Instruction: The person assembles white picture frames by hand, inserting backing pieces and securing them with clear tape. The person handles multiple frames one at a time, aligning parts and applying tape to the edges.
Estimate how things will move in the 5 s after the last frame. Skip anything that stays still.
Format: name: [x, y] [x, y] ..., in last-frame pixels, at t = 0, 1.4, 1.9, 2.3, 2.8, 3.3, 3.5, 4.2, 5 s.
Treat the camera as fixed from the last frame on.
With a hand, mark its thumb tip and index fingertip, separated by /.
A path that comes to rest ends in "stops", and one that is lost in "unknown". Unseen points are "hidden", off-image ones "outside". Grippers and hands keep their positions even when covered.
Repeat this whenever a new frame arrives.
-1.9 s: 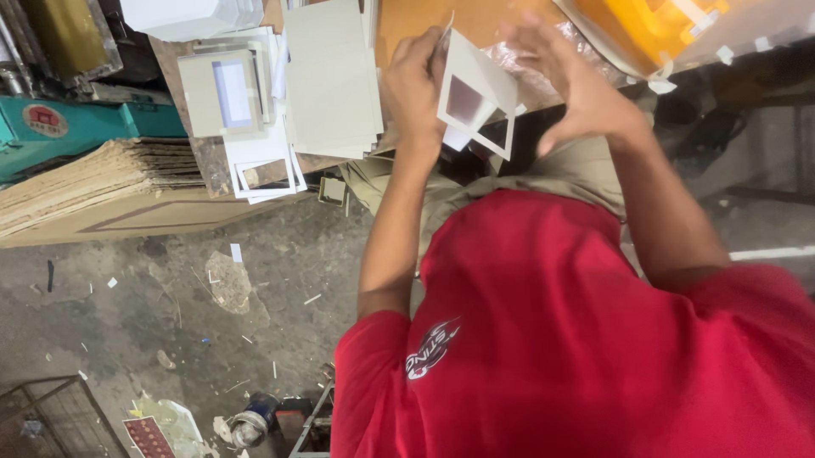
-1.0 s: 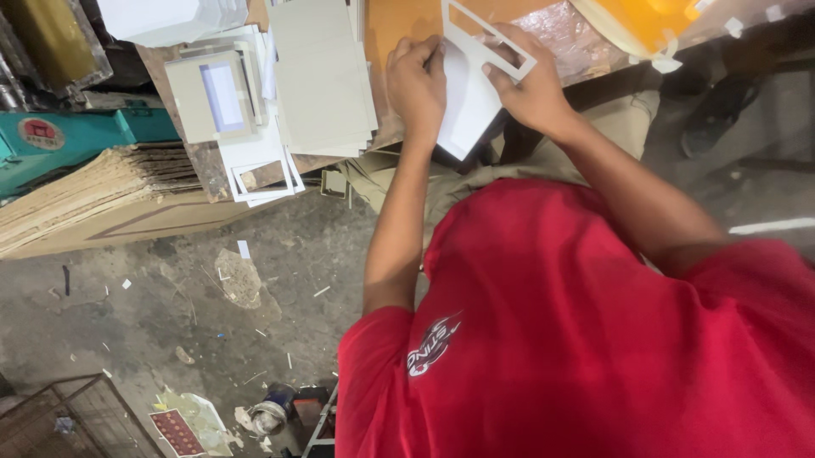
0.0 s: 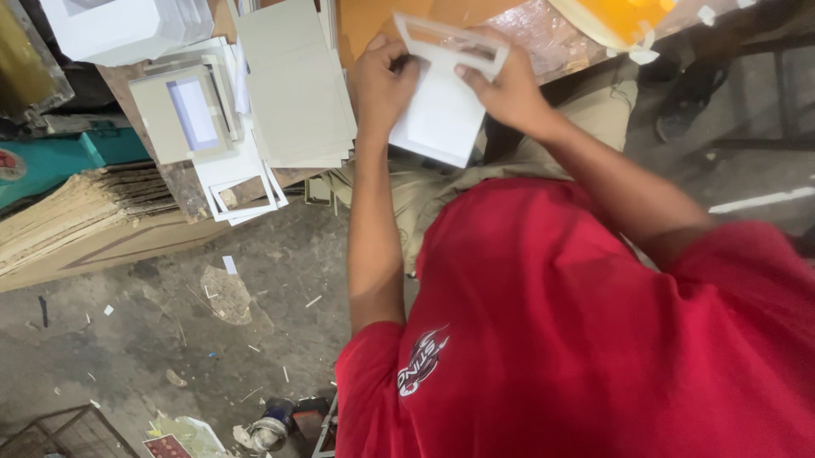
white folded cardboard picture frame: [443, 94] [447, 47] stops
left hand: [413, 64]/[413, 58] [406, 55]/[398, 60] [406, 55]/[399, 67] [406, 54]/[399, 60] [406, 55]/[399, 63] [405, 58]/[398, 56] [405, 57]/[398, 52] [406, 56]/[398, 63] [406, 56]/[399, 60]
right hand: [461, 68]/[461, 37] [488, 34]/[488, 18] stops

